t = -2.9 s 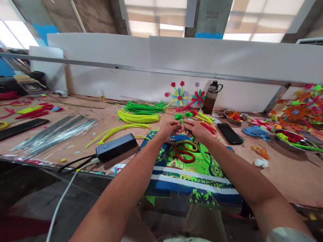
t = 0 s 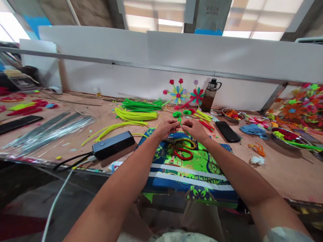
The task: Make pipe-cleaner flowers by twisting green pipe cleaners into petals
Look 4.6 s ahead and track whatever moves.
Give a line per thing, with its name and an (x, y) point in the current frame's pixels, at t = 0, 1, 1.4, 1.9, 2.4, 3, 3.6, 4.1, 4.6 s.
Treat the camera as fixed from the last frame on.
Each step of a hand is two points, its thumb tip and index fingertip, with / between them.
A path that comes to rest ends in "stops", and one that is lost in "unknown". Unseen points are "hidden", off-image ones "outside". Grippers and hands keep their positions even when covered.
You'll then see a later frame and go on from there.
green pipe cleaner: (180, 124) (180, 122) (181, 123) (181, 123) (180, 123) (184, 131) (185, 138) (184, 151) (189, 140)
left hand: (182, 123)/(179, 126) (182, 124)/(180, 127) (182, 124)/(180, 127) (182, 125)/(179, 128) (182, 125)/(179, 126) (181, 126)/(179, 126) (181, 127)/(179, 128) (183, 132)/(181, 132) (184, 131)/(185, 132)
right hand: (183, 127)/(183, 128) (184, 128)/(184, 129) (184, 128)/(184, 130) (184, 127)/(185, 130) (184, 128)/(184, 130) (184, 125)/(182, 121) (184, 125)/(181, 121) (184, 129)/(181, 129) unknown

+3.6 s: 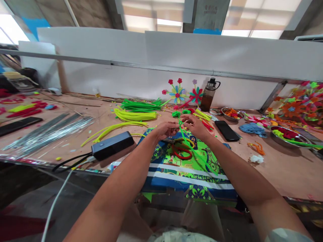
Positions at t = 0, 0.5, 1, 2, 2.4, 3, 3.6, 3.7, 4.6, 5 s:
green pipe cleaner: (184, 138) (183, 150) (188, 139) (187, 145) (188, 141) (181, 123) (174, 125) (174, 125) (175, 131) (177, 129)
left hand: (180, 127)/(178, 128) (181, 132)/(180, 132) (183, 131)/(184, 131) (184, 130)/(182, 133) (182, 129)/(183, 130) (182, 123)/(180, 124) (184, 124)/(179, 126) (184, 123)/(181, 126) stops
right hand: (183, 125)/(180, 121) (183, 128)/(180, 128) unknown

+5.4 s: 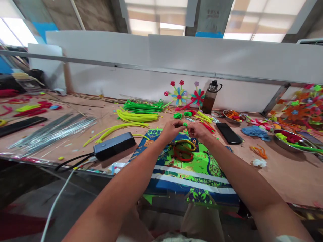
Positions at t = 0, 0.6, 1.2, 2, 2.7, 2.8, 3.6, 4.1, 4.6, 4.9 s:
green pipe cleaner: (185, 126) (184, 123) (178, 130) (183, 121) (180, 123) (190, 127) (180, 125) (183, 123) stops
left hand: (186, 128)/(184, 128) (186, 127)/(184, 127) (183, 125)/(182, 126) (186, 125)/(184, 125) (183, 121)/(181, 123) (182, 121)/(180, 123) (186, 123)/(184, 125) (189, 126)/(185, 128) stops
right hand: (187, 128)/(190, 129) (187, 125)/(188, 127) (186, 126)/(186, 125) (185, 124)/(186, 123) (185, 124)/(184, 124) (185, 123)/(183, 125) (187, 129)/(188, 130) stops

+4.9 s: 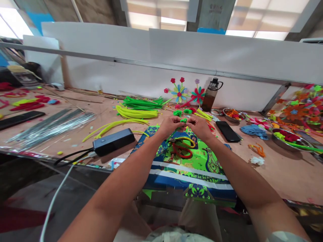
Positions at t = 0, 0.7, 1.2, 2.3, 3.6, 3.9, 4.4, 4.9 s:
right hand: (187, 124)/(187, 126) (187, 122)/(188, 125) (186, 121)/(190, 126) (185, 120)/(189, 125) (187, 123)/(188, 126) (186, 121)/(185, 119) (187, 124)/(186, 124) (187, 124)/(189, 129)

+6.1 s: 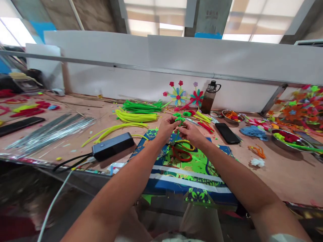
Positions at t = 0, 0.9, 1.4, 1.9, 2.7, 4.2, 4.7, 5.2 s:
green pipe cleaner: (180, 120) (185, 128) (183, 130) (184, 122) (183, 122) (182, 122) (182, 123) (184, 122)
right hand: (179, 128)/(179, 128) (184, 125)/(181, 127) (184, 129)/(181, 129) (185, 126)/(186, 129) (186, 125)/(188, 127) (186, 125)/(185, 121) (186, 128)/(183, 128) (187, 125)/(191, 129)

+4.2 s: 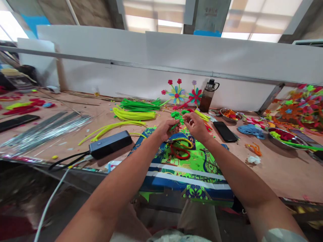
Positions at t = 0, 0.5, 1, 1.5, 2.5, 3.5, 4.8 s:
right hand: (184, 123)/(183, 120) (184, 126)/(181, 126) (185, 123)/(189, 127) (185, 120)/(185, 121) (178, 125)/(179, 126) (181, 125)/(177, 126) (187, 126)/(188, 126)

